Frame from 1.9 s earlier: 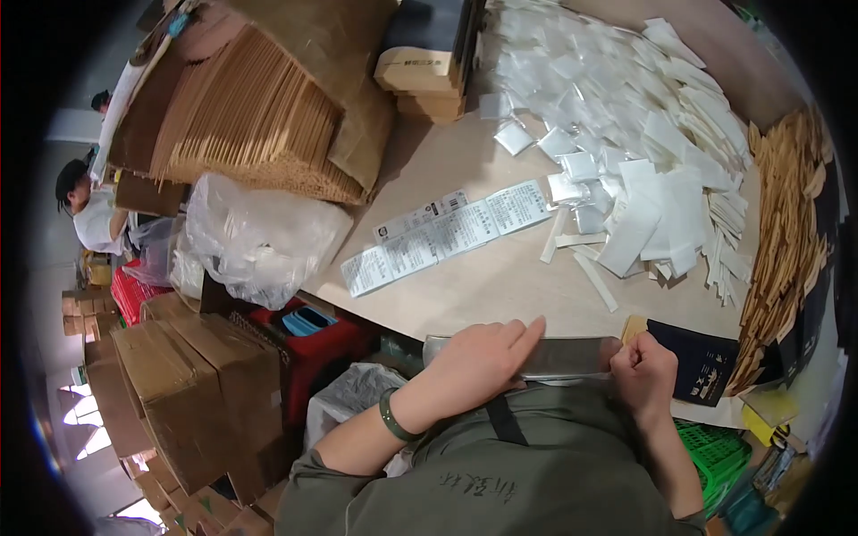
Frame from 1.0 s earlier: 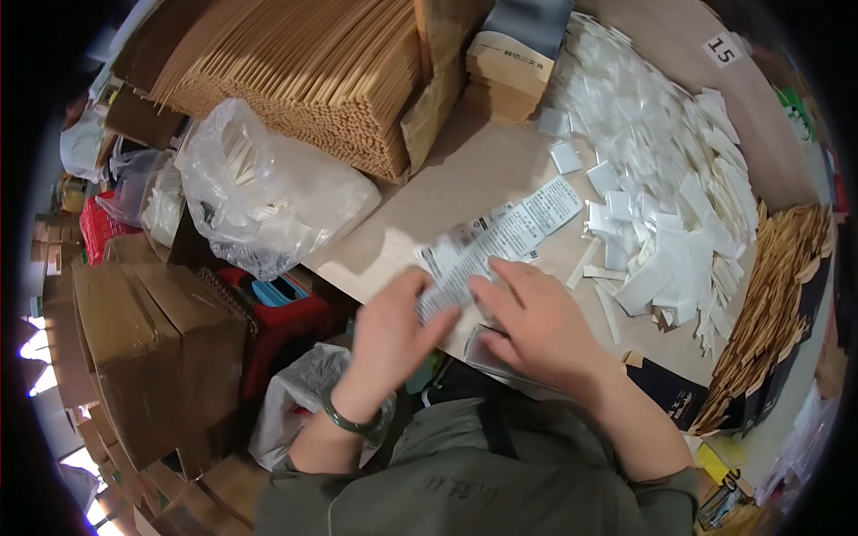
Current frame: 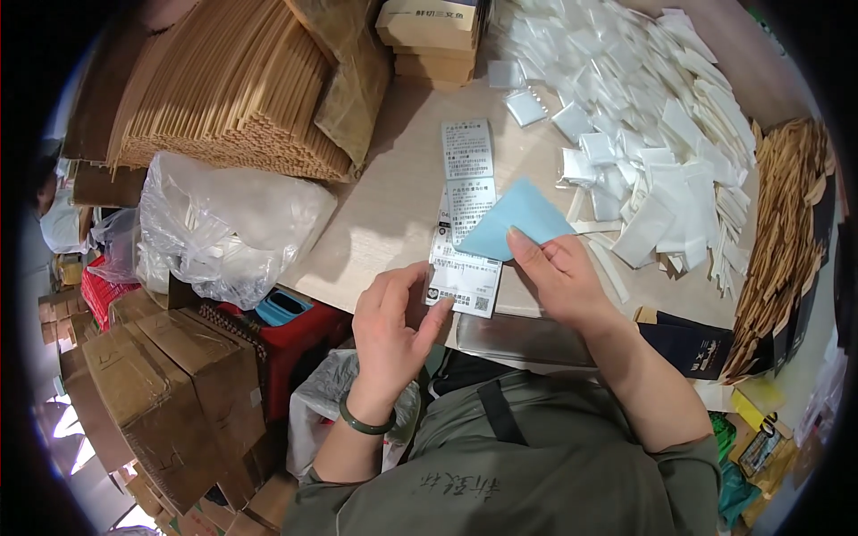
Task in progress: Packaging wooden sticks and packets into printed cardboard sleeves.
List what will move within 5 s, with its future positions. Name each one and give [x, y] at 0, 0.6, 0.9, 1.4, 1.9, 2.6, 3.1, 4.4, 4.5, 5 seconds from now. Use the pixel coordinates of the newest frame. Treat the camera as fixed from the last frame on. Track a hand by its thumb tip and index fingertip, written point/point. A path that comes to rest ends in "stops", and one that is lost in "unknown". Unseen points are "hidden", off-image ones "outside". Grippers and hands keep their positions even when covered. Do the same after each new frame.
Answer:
long printed label strip: [468, 218] [467, 217] [467, 216] [474, 211] [474, 176] [465, 170] stops
shiny metal scoop: [520, 342] [520, 342] [520, 342] [520, 342] [520, 342] [520, 342] [520, 342] [520, 342] [520, 342] [570, 331]
navy and tan printed sleeve: [684, 347] [684, 347] [684, 347] [684, 347] [684, 347] [684, 347] [684, 347] [679, 355] [676, 358] [702, 381]
pair of wooden sticks: hidden hidden hidden hidden hidden hidden hidden [548, 310] [578, 312] hidden
bunch of white packets: hidden hidden hidden hidden [598, 262] [606, 209] [618, 205] [546, 316] [574, 317] hidden
left hand: [444, 302]/[424, 270] [455, 310]/[418, 261] [456, 312]/[417, 264] [451, 300]/[418, 258] [436, 266]/[432, 233] [566, 140]/[575, 130] [541, 301]/[554, 285] [505, 306]/[506, 300] [549, 308]/[556, 295] [530, 319]/[565, 279]
right hand: [512, 235]/[493, 256] [513, 236]/[489, 249] [516, 234]/[491, 250] [501, 243]/[488, 225] [608, 297]/[619, 284] [602, 230]/[605, 236] [600, 226]/[605, 233] [592, 360]/[608, 340] [591, 356]/[607, 334] [624, 370]/[627, 360]

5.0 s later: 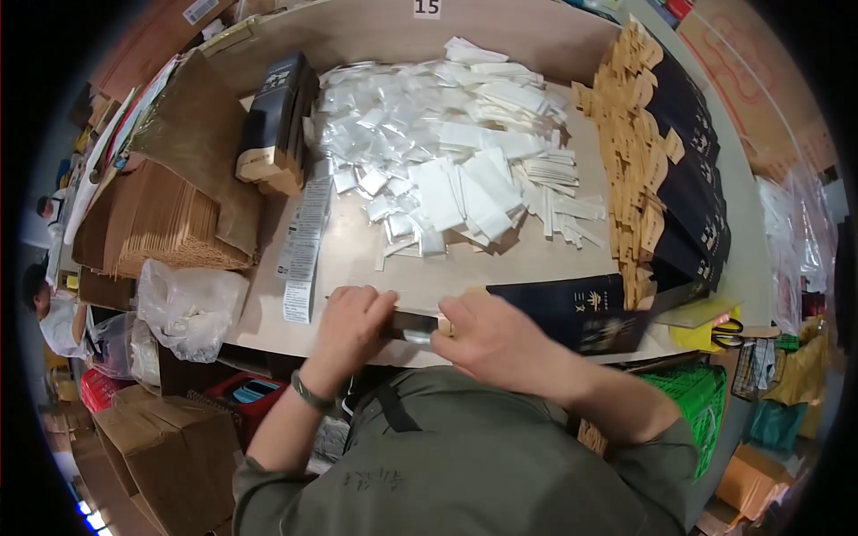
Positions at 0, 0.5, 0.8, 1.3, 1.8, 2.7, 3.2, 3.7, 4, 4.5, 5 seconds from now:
shiny metal scoop: [413, 328] [528, 348] [425, 302] [378, 325] [378, 325] [378, 325] [378, 325] [378, 325] [378, 325] [416, 274] [423, 308]
navy and tan printed sleeve: [563, 292] [564, 304] [555, 302] [522, 313] [502, 325] [502, 325] [517, 315] [518, 326] [528, 333] [680, 227] [678, 248]
pair of wooden sticks: hidden hidden hidden hidden hidden hidden [154, 239] [415, 317] hidden hidden hidden
bunch of white packets: hidden hidden hidden hidden [501, 208] [384, 322] [396, 322] [411, 315] hidden hidden hidden
left hand: [387, 330]/[388, 290] [467, 383]/[474, 347] [395, 346]/[379, 303] [485, 355]/[486, 287] [383, 224]/[376, 210] [177, 208]/[173, 203] [182, 292]/[189, 288] [392, 322]/[391, 311] [438, 330]/[429, 298] [405, 350]/[394, 325] [394, 349]/[379, 309]
right hand: [468, 343]/[459, 333] [481, 340]/[487, 308] [464, 314]/[480, 314] [521, 230]/[535, 220] [506, 218]/[508, 217] [420, 320]/[424, 315] [441, 335]/[446, 316] [446, 349]/[444, 324] [446, 346]/[436, 312] [598, 255]/[608, 220] [465, 319]/[483, 316]

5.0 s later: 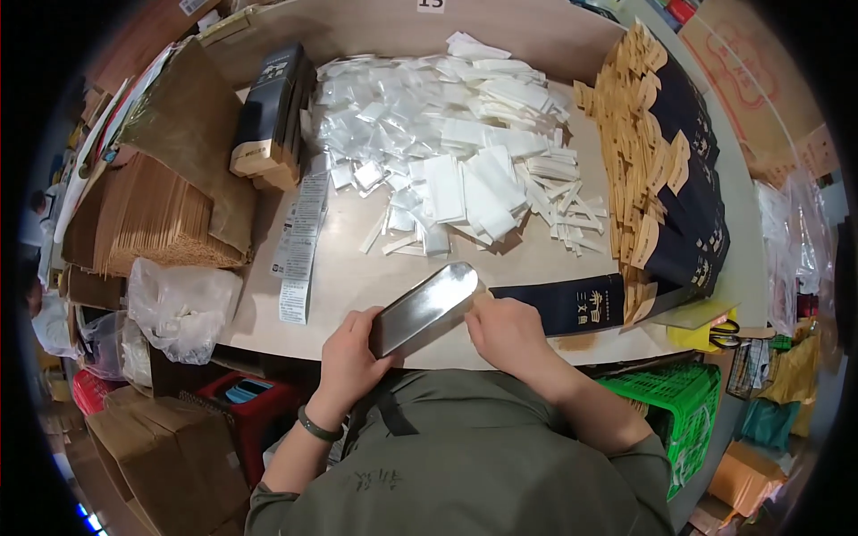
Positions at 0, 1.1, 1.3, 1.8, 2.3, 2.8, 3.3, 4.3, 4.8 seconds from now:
shiny metal scoop: [424, 310] [357, 329] [357, 329] [357, 329] [357, 329] [357, 329] [357, 329] [357, 329] [389, 334]
navy and tan printed sleeve: [552, 306] [528, 323] [508, 328] [508, 328] [508, 328] [508, 328] [510, 334] [511, 333] [524, 346]
bunch of white packets: hidden hidden hidden [573, 227] [456, 192] [367, 325] [368, 329] [392, 319] hidden
left hand: [393, 350]/[378, 310] [438, 316]/[441, 266] [373, 251]/[369, 221] [360, 216]/[358, 212] [278, 274]/[268, 253] [163, 209]/[165, 207] [176, 211]/[176, 212] [368, 326]/[363, 316] [378, 337]/[365, 300]
right hand: [466, 321]/[484, 317] [675, 259]/[698, 189] [677, 269]/[694, 216] [581, 237]/[581, 242] [452, 206]/[461, 205] [400, 334]/[400, 329] [395, 339]/[392, 322] [437, 357]/[435, 331] [437, 367]/[426, 347]

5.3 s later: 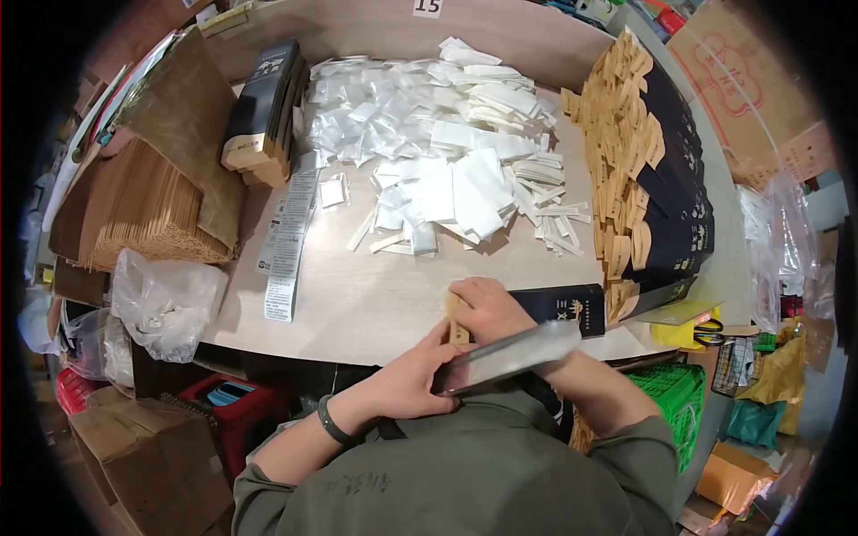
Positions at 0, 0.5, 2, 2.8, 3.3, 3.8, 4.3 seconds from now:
shiny metal scoop: [509, 356] [398, 337] [334, 318] [334, 318] [334, 318] [387, 264] [405, 295]
navy and tan printed sleeve: [539, 311] [532, 305] [511, 312] [498, 317] [501, 329] [662, 207] hidden
left hand: [456, 394]/[457, 359] [363, 371]/[361, 320] [174, 207]/[165, 201] [273, 340]/[272, 336] [394, 327]/[389, 304] [366, 335]/[350, 314] [380, 344]/[366, 309]
right hand: [462, 350]/[460, 315] [434, 322]/[445, 324] [385, 325]/[387, 320] [429, 350]/[433, 327] [424, 349]/[420, 317] [598, 222]/[609, 220] [452, 322]/[476, 321]

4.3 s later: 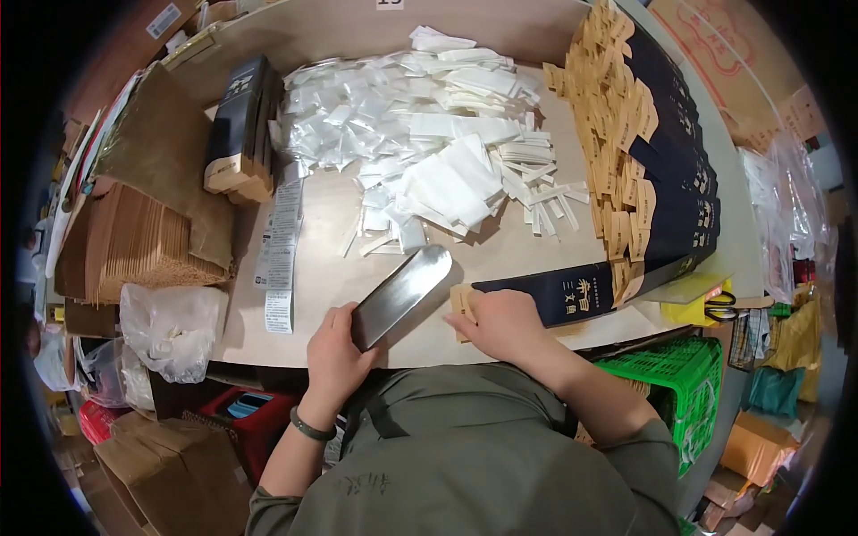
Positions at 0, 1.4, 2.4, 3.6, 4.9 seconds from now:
shiny metal scoop: [401, 296] [377, 324] [377, 324] [377, 324] [448, 304]
navy and tan printed sleeve: [539, 297] [520, 323] [520, 323] [501, 325] hidden
bunch of white packets: hidden [468, 199] [378, 336] [380, 314] hidden
left hand: [381, 347]/[364, 313] [359, 302]/[363, 292] [159, 244]/[156, 235] [372, 325]/[354, 309] [416, 358]/[414, 328]
right hand: [451, 319]/[476, 315] [465, 210]/[473, 211] [402, 331]/[404, 320] [406, 354]/[387, 311] [460, 327]/[474, 307]

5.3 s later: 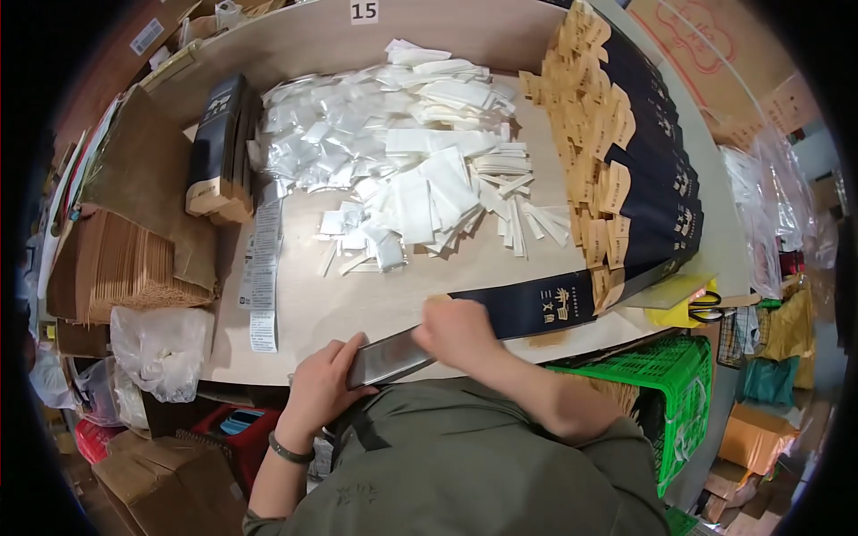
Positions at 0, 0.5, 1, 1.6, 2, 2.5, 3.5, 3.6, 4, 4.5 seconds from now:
shiny metal scoop: [391, 358] [381, 329] [370, 353] [338, 358] [338, 358] [338, 358] [338, 358] [338, 358] [338, 358] [330, 282]
navy and tan printed sleeve: [516, 307] [506, 307] [489, 307] [455, 347] [455, 347] [455, 347] [497, 326] [492, 331] [494, 336] [711, 208]
pair of wooden sticks: hidden hidden hidden hidden hidden hidden [355, 331] [384, 323] hidden hidden
bunch of white packets: hidden hidden hidden [516, 199] [434, 222] [428, 208] [362, 335] [384, 335] hidden hidden
small clear square packet: hidden hidden hidden [342, 225] [329, 347] [381, 331] hidden hidden hidden hidden
left hand: [369, 389]/[362, 336] [364, 373]/[345, 324] [366, 381]/[355, 321] [337, 237]/[340, 216] [323, 358]/[326, 342] [178, 260]/[169, 250] [304, 342]/[303, 339] [343, 334]/[342, 329] [394, 323]/[388, 307] [322, 325]/[314, 311]
right hand: [417, 324]/[428, 326] [426, 327]/[443, 324] [404, 336]/[412, 333] [522, 199]/[527, 200] [433, 231]/[441, 229] [422, 226]/[433, 221] [438, 354]/[442, 335] [430, 357]/[434, 336] [431, 351]/[428, 324] [500, 219]/[513, 213]

